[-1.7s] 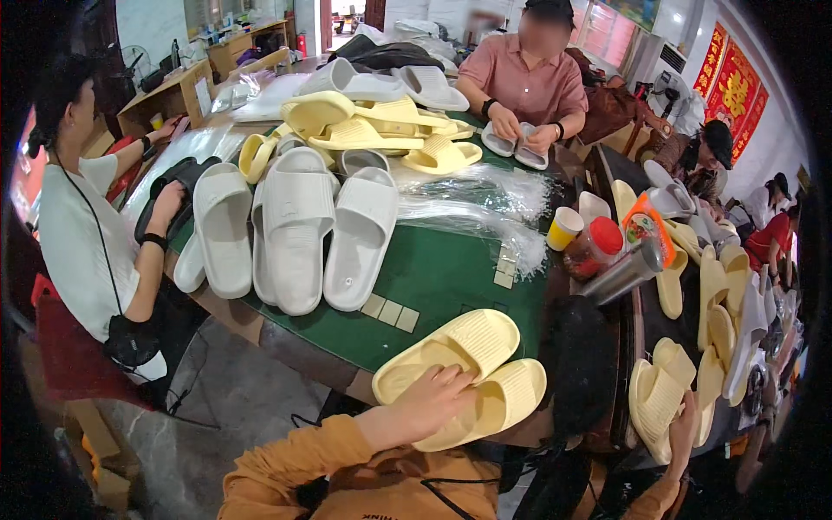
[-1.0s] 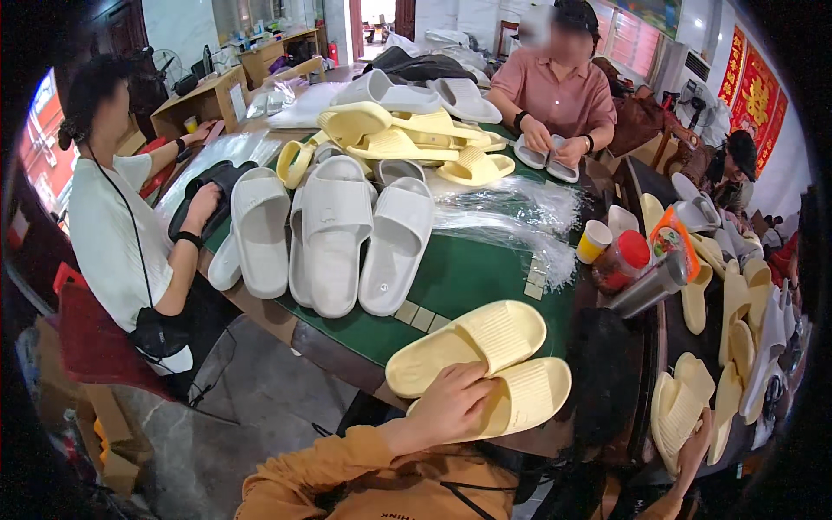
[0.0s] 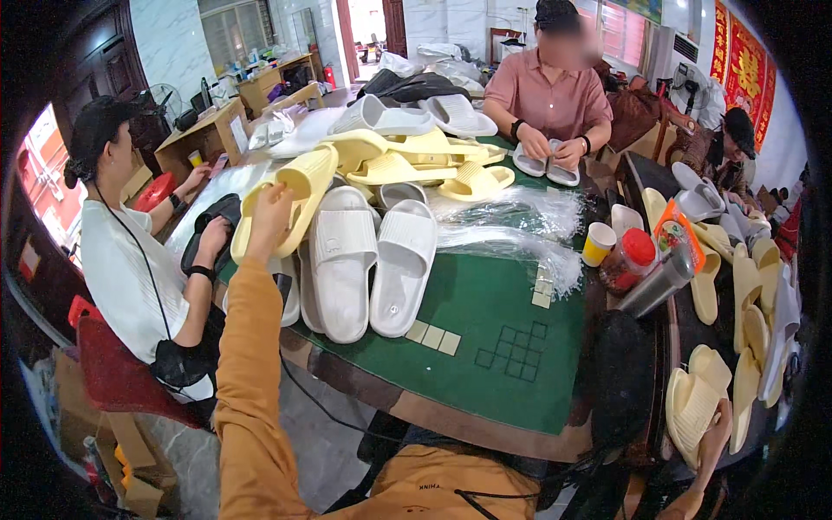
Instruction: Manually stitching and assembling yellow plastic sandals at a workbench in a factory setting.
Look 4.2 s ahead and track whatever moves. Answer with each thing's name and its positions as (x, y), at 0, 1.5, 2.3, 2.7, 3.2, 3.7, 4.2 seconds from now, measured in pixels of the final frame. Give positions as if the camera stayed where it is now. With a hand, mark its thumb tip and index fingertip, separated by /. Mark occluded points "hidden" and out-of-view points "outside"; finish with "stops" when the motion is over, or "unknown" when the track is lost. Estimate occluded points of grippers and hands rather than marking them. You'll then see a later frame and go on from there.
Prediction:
yellow plastic sandal: (689, 413) (476, 391) (456, 376) (461, 377) (482, 386) stops
yellow plastic sandal: (710, 373) (529, 376) (539, 414) stops
left hand: (286, 190)/(281, 182) (467, 412)/(471, 367) (463, 417)/(474, 386) (484, 437)/(495, 391) (497, 447)/(510, 403) (496, 448)/(510, 404) (503, 450)/(517, 406)
right hand: (712, 408)/(716, 411) (561, 386)/(566, 375) (552, 416)/(550, 412) (601, 335)/(605, 319) (580, 287)/(584, 279) (562, 296)/(558, 284) (573, 284)/(570, 273)

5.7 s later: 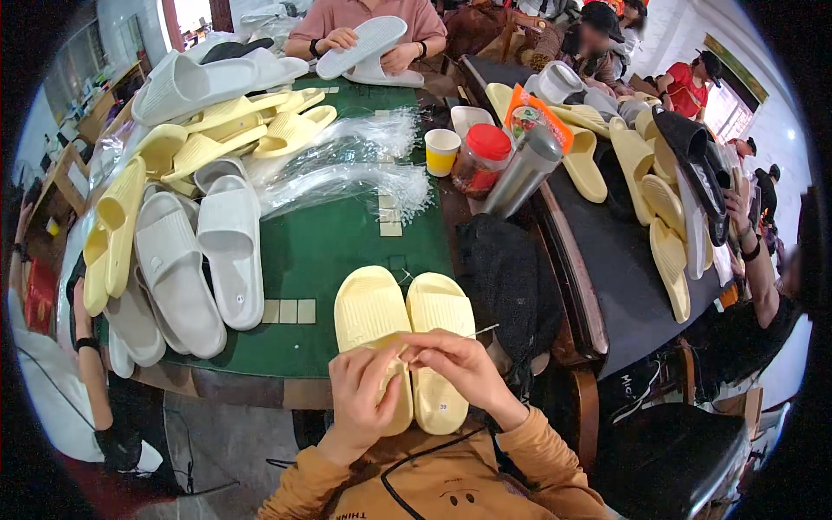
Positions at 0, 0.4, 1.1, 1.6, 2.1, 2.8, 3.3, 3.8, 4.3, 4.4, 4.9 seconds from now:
thin clear plastic loop fastener: (449, 341) (432, 345) (427, 410) (422, 453) (412, 409) hidden hidden hidden hidden hidden hidden
left hand: (394, 377)/(392, 348) (373, 365)/(374, 357) (335, 372)/(334, 362) (379, 447)/(378, 437) (372, 409)/(371, 397) (381, 394)/(381, 354) (422, 385)/(385, 333) (427, 383)/(396, 338) (436, 398)/(394, 333) (435, 394)/(393, 335) (421, 361)/(397, 332)
right hand: (423, 352)/(404, 330) (458, 365)/(451, 334) (474, 370)/(480, 306) (476, 413)/(466, 411) (454, 386)/(450, 382) (414, 364)/(425, 337) (410, 356)/(420, 330) (402, 351)/(418, 338) (414, 335)/(413, 342) stops

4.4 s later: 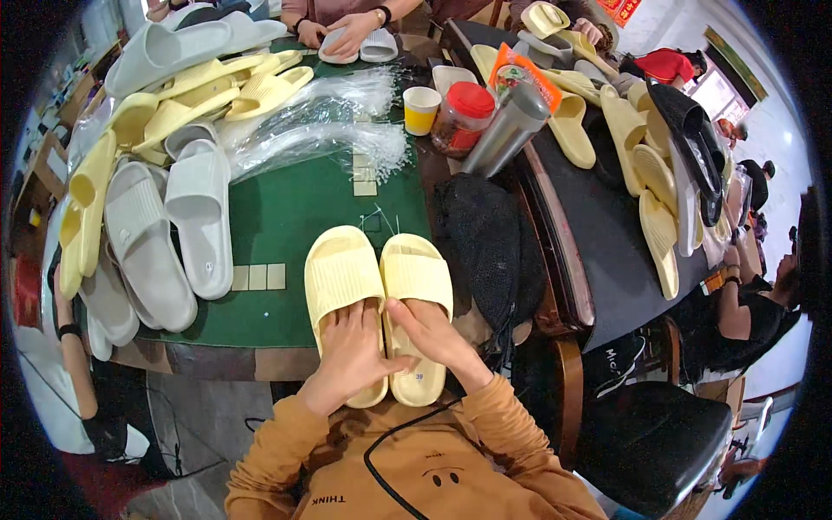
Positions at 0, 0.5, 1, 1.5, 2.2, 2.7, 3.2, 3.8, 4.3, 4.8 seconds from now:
yellow plastic sandal: (346, 313) (348, 313) (353, 327) stops
thin clear plastic loop fastener: hidden hidden (396, 232) (377, 234) (384, 245) (375, 245) (377, 253) (376, 250) (379, 251) (383, 247)
left hand: (413, 363)/(369, 300) (398, 328)/(373, 297) (399, 339)/(379, 318) (406, 343)/(382, 327) (408, 335)/(383, 321) (405, 333)/(381, 320) (379, 349)/(371, 326) (371, 262)/(375, 236) (375, 255)/(372, 247) (377, 254)/(376, 247)
right hand: (390, 300)/(390, 309) (389, 303)/(394, 311) (395, 350)/(403, 315) (426, 343)/(427, 327) (406, 237)/(403, 222) (379, 242)/(382, 237) (383, 253)/(384, 249) (385, 254)/(382, 248) (387, 253)/(386, 245) (392, 248)/(390, 243)

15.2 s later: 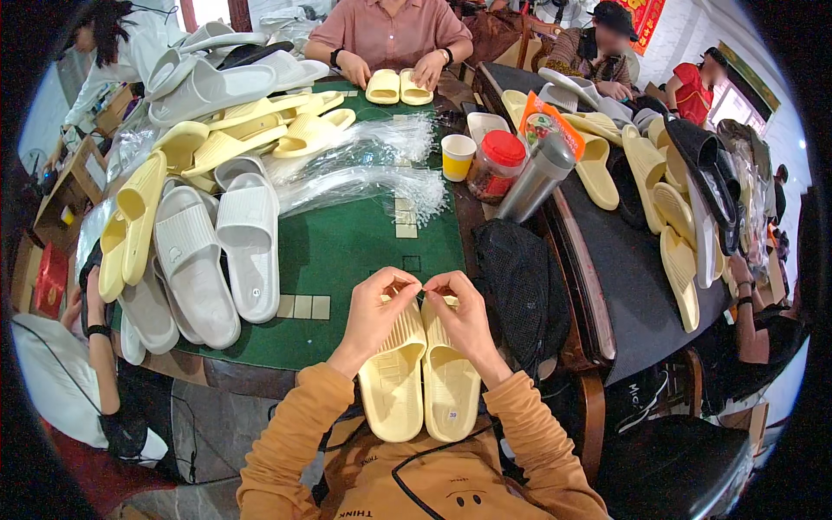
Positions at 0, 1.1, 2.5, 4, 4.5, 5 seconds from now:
thin clear plastic loop fastener: (422, 290) (420, 289) (421, 282) (425, 282) (423, 282) (431, 275)
right hand: (430, 295)/(430, 287) (428, 298)/(430, 291) (438, 294)/(442, 290) (438, 290)/(438, 287) (439, 291)/(439, 287) (447, 285)/(448, 285)

